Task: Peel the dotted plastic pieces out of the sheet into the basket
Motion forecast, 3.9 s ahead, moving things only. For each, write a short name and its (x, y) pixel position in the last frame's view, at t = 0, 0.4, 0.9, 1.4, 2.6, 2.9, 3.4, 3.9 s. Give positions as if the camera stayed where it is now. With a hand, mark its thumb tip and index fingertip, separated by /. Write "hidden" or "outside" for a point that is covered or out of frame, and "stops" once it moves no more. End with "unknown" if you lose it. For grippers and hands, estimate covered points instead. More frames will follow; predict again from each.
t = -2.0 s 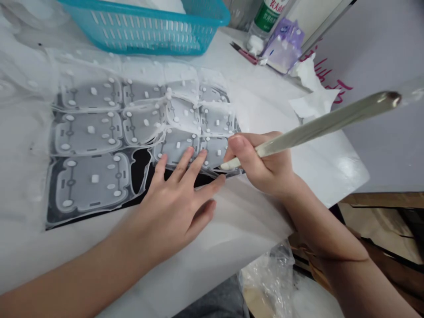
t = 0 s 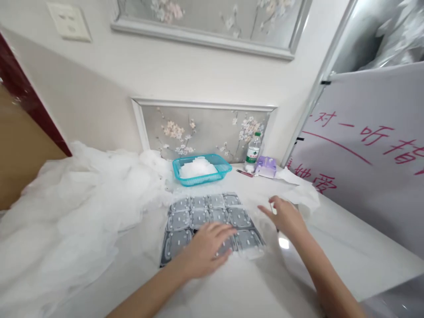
translucent sheet of dotted plastic pieces: (209, 225) (212, 227) (200, 233) (205, 236) (206, 238) stops
left hand: (229, 252)/(237, 234) (206, 268)/(204, 235) (176, 202)/(171, 199) (181, 195)/(182, 197) (180, 206)/(183, 197) (179, 206)/(174, 204) (177, 197)/(179, 205) (175, 200)/(175, 195)
right hand: (261, 207)/(268, 205) (237, 260)/(223, 261) (185, 200)/(183, 197) (183, 194)/(182, 195) (190, 190)/(188, 190) (178, 200)/(181, 191) (197, 184)/(194, 187) (200, 187)/(197, 184)

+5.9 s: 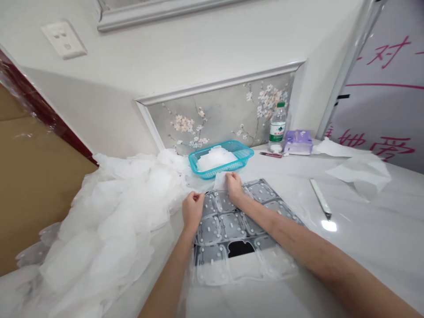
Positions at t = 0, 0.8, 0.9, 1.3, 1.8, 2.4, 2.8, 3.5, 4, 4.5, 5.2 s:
translucent plastic piece: hidden (234, 171) (237, 168) (233, 151) hidden hidden hidden hidden hidden hidden hidden
translucent plastic piece: hidden hidden hidden hidden hidden hidden hidden hidden (208, 191) (212, 188) (248, 166)
left hand: (202, 195)/(201, 202) (199, 193)/(196, 197) (205, 192)/(197, 193) (206, 201)/(207, 203) (189, 196)/(189, 194) (214, 200)/(217, 201) (212, 200)/(214, 198) (211, 196)/(209, 199) (211, 193)/(203, 191) (213, 197)/(208, 204) (211, 199)/(206, 206)

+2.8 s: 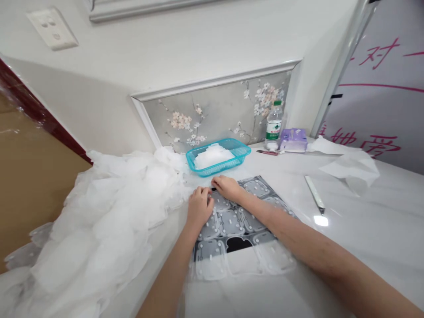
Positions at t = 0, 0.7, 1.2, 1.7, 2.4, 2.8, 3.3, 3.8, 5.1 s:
translucent plastic piece: hidden hidden (206, 188) (210, 185) (245, 164) (235, 141) hidden hidden hidden
left hand: (210, 198)/(212, 195) (209, 193)/(207, 196) (209, 190)/(201, 189) (211, 194)/(206, 201) (209, 197)/(204, 203) (210, 197)/(205, 204) (214, 196)/(207, 198) (243, 205)/(239, 191) (237, 208)/(232, 195)
right hand: (212, 183)/(212, 186) (212, 187)/(211, 187) (211, 190)/(209, 189) (211, 184)/(212, 186) (236, 162)/(238, 159) (233, 157)/(236, 147) (228, 174)/(223, 174) (232, 191)/(226, 187) (232, 190)/(225, 189)

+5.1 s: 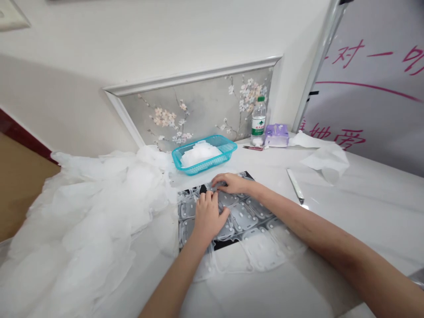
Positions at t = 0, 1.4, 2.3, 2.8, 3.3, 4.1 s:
left hand: (224, 207)/(219, 194) (222, 206)/(221, 194) (210, 192)/(210, 190) (212, 191)/(207, 201) (213, 190)/(210, 199) (210, 192)/(213, 196)
right hand: (219, 188)/(212, 188) (217, 184)/(216, 185) (215, 192)/(208, 187) (212, 188)/(210, 187) stops

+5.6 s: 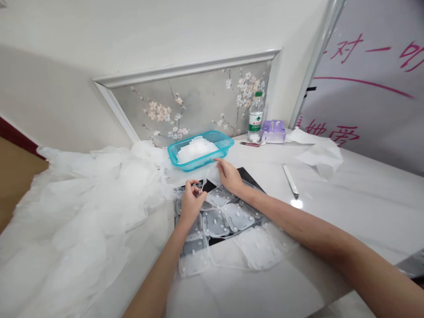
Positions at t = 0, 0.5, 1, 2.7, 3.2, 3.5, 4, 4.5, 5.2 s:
translucent plastic piece: (214, 176) (208, 178) (211, 171) (249, 157) hidden hidden hidden hidden hidden
left hand: (204, 193)/(202, 187) (206, 185)/(200, 178) (203, 185)/(202, 189) (201, 189)/(200, 199) (207, 195)/(201, 196) (205, 193)/(200, 184) (227, 185)/(215, 186) (227, 177)/(224, 170) (226, 177)/(226, 182)
right hand: (220, 166)/(214, 164) (208, 186)/(206, 186) (212, 175)/(209, 176) (246, 141)/(248, 139) (211, 159)/(206, 152) (229, 185)/(220, 179) (230, 178)/(226, 173) (232, 171)/(227, 170) (227, 177)/(223, 175)

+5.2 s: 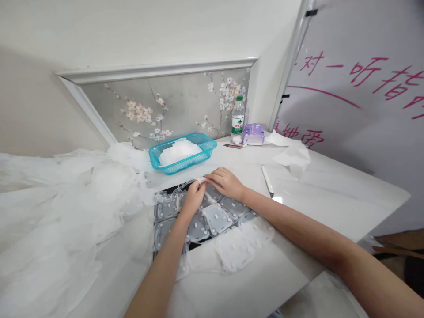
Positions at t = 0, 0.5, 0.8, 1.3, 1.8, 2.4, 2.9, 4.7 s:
translucent plastic piece: (203, 180) (208, 179) (215, 175) (212, 180) (219, 174) (226, 167) (222, 170) (234, 157)
left hand: (207, 181)/(208, 186) (210, 185)/(209, 191) (207, 185)/(210, 192) (208, 181)/(212, 194) (204, 182)/(204, 178) (208, 183)/(205, 191) (210, 192)/(205, 191) (212, 187)/(212, 190)
right hand: (208, 181)/(205, 179) (212, 178)/(214, 180) (219, 167)/(219, 171) (209, 178)/(208, 178) unknown

